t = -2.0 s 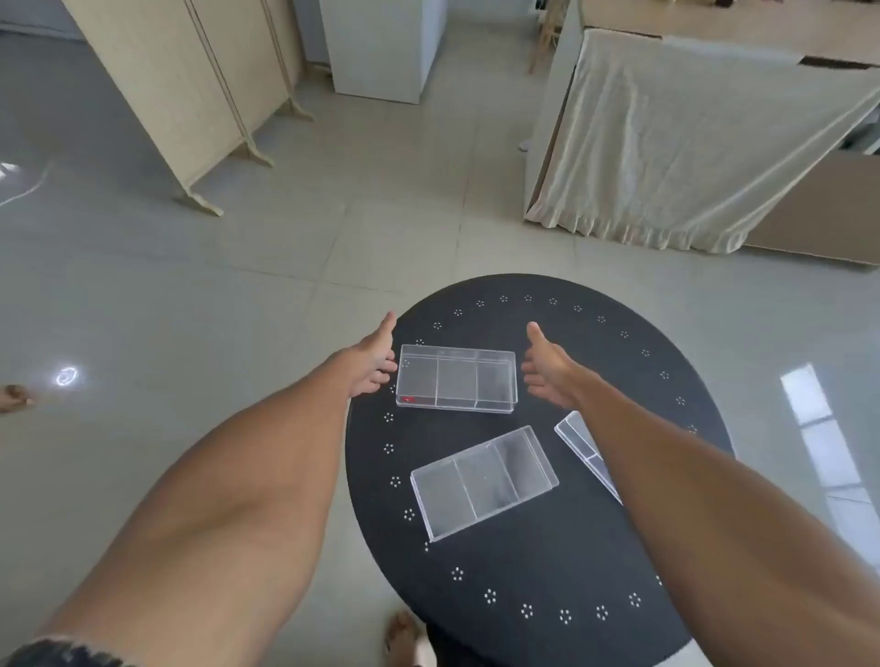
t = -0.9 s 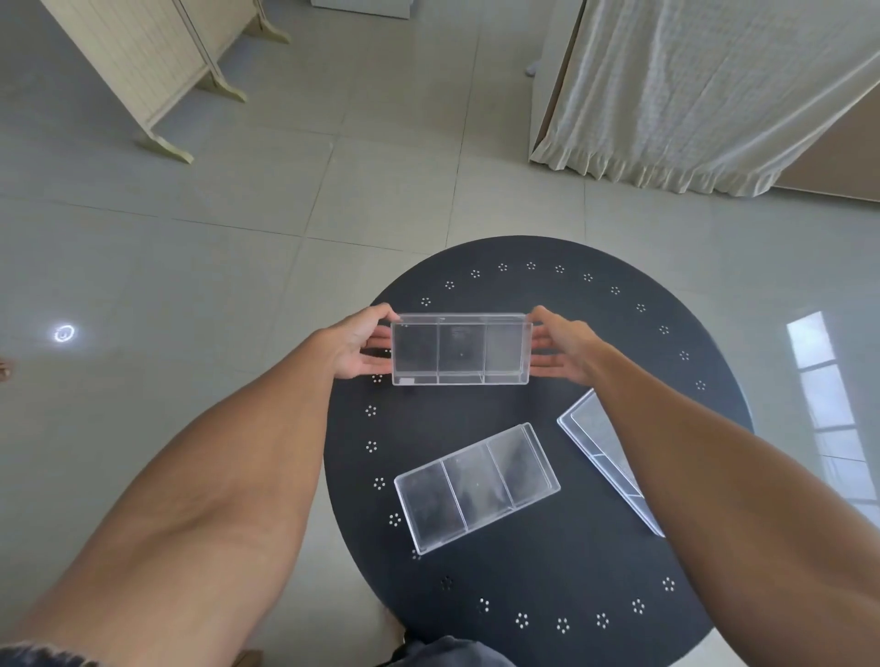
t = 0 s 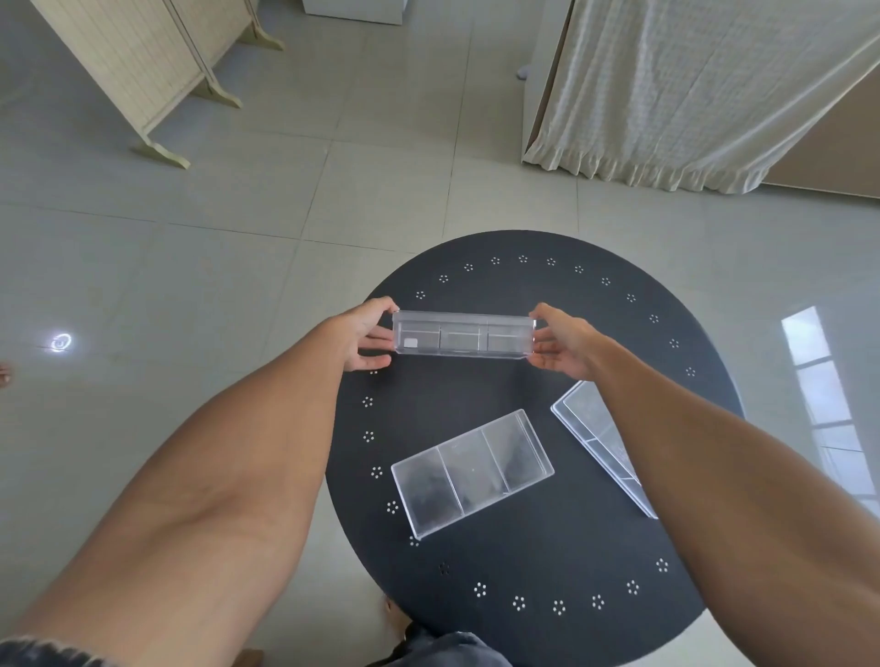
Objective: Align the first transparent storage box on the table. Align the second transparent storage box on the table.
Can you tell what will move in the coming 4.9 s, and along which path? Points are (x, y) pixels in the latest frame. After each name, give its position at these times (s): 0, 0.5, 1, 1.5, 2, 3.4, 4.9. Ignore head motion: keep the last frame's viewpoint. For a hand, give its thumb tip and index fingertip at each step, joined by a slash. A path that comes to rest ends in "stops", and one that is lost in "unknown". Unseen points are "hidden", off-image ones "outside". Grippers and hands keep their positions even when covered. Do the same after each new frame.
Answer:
clear plastic three-compartment box: (472, 473) (472, 473) (472, 473) (472, 467) (467, 468) (454, 443) (461, 459)
clear plastic three-compartment box: (600, 440) (600, 440) (600, 440) (600, 440) (600, 440) (600, 440) (623, 437)
left hand: (400, 312)/(396, 328) (411, 322)/(416, 314) (404, 330)/(393, 332) (388, 438)/(377, 459) (401, 462)/(396, 486) (379, 471)/(386, 460) (608, 373)/(584, 399)
right hand: (528, 319)/(527, 337) (536, 338)/(531, 329) (547, 339)/(542, 339) (534, 422)/(545, 446) (534, 443)/(531, 472) (528, 483)/(520, 471) (708, 449)/(681, 481)

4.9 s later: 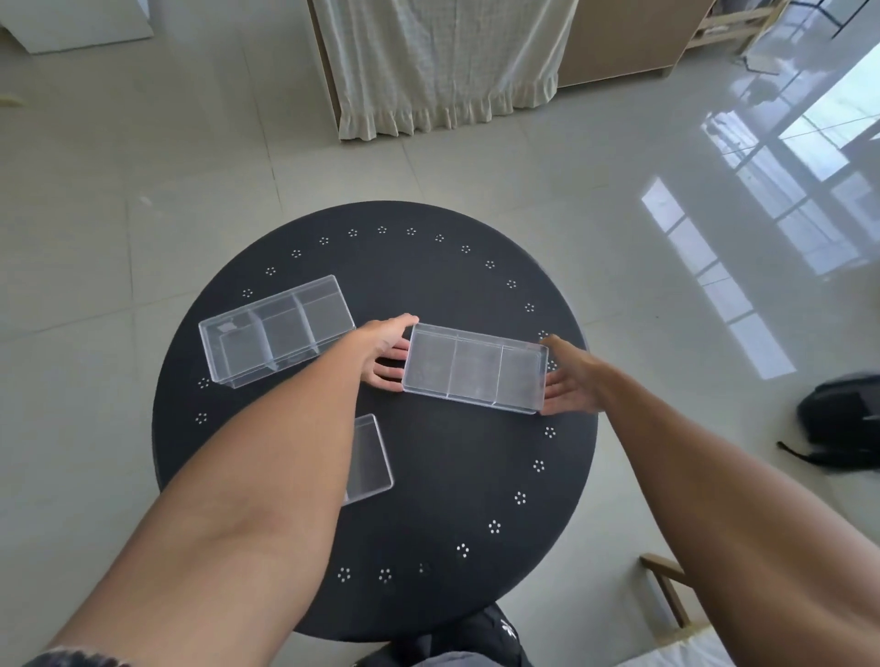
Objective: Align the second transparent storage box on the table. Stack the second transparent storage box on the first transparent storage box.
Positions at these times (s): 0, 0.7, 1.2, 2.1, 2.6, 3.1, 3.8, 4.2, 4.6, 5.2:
clear plastic three-compartment box: (278, 330) (278, 330) (278, 330) (278, 330) (278, 330) (278, 330) (268, 319) (257, 306) stops
clear plastic three-compartment box: (476, 369) (474, 358) (473, 360) (451, 377) stops
left hand: (420, 321)/(415, 353) (405, 337)/(403, 337) (413, 334)/(401, 371) (394, 333)/(385, 344) (220, 334)/(240, 355) (162, 340)/(192, 355) (161, 320)/(200, 335) (145, 298)/(187, 313) (131, 304)/(172, 327) (139, 388)/(192, 406)
right hand: (537, 348)/(532, 385) (547, 344)/(533, 352) (537, 339)/(533, 354) (545, 335)/(546, 355) (411, 304)/(398, 324) (347, 276)/(372, 305) (320, 265)/(318, 298) (310, 258)/(304, 289) (319, 259)/(341, 296) (357, 329)/(376, 353)

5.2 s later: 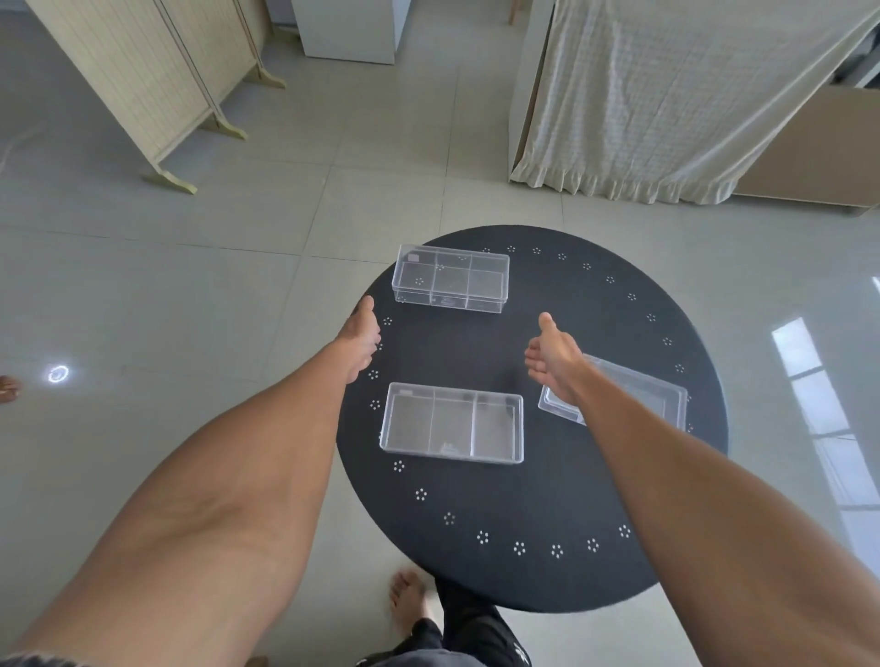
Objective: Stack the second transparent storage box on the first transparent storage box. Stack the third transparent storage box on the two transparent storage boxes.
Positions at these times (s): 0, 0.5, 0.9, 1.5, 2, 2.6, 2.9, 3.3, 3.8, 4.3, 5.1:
clear plastic three-compartment box: (452, 422) (452, 422) (450, 411) (442, 361) (442, 334) (443, 326) stops
left hand: (370, 301)/(387, 331) (384, 376)/(386, 403) (379, 370)/(387, 397) (373, 320)/(384, 347) (378, 291)/(388, 317) (383, 279)/(392, 308) (384, 277)/(392, 307) (384, 278)/(390, 307) (367, 269)/(375, 302) (467, 303)/(473, 326) (552, 350)/(546, 373)
right hand: (539, 322)/(535, 350) (542, 392)/(533, 425) (536, 390)/(519, 421) (517, 333)/(501, 368) (512, 307)/(498, 339) (512, 300)/(502, 331) (512, 297)/(502, 327) (514, 299)/(502, 328) (530, 306)/(519, 338) (636, 348)/(606, 373) (708, 389)/(671, 414)

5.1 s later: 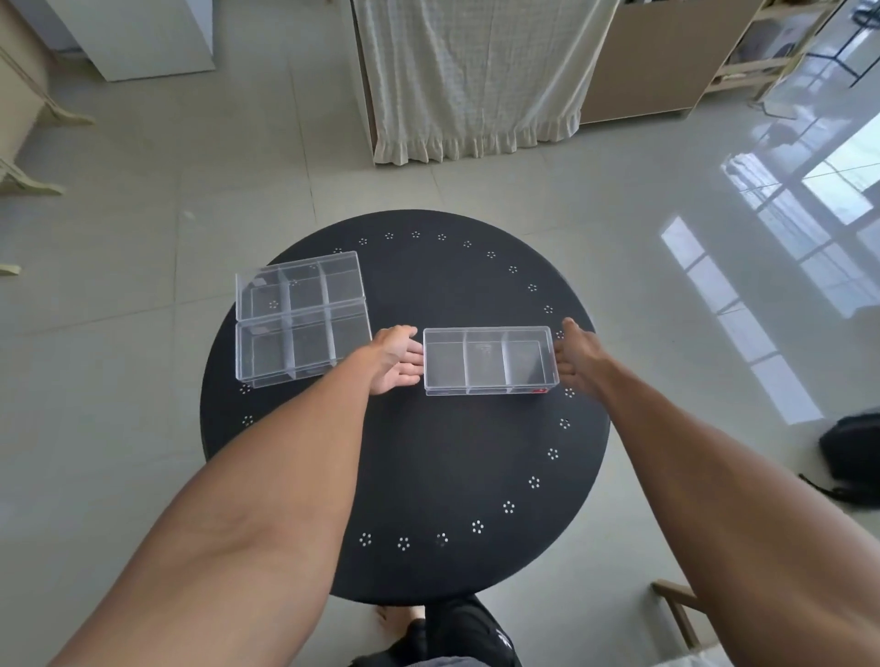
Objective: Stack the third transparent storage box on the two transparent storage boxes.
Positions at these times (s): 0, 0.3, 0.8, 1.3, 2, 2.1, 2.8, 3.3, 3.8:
clear plastic three-compartment box: (490, 360) (463, 378) (362, 429) (313, 421) (303, 407) stops
left hand: (415, 336)/(422, 358) (385, 364)/(399, 381) (269, 430)/(291, 441) (222, 423)/(253, 424) (213, 403)/(230, 413) (214, 404)/(231, 413) (221, 404)/(235, 412) (222, 401)/(248, 408) (224, 392)/(240, 409)
right hand: (569, 324)/(550, 355) (540, 336)/(521, 367) (432, 377)/(427, 404) (377, 379)/(381, 399) (371, 359)/(377, 387) (369, 358)/(378, 386) (371, 357)/(385, 388) (373, 356)/(383, 390) (372, 356)/(387, 382)

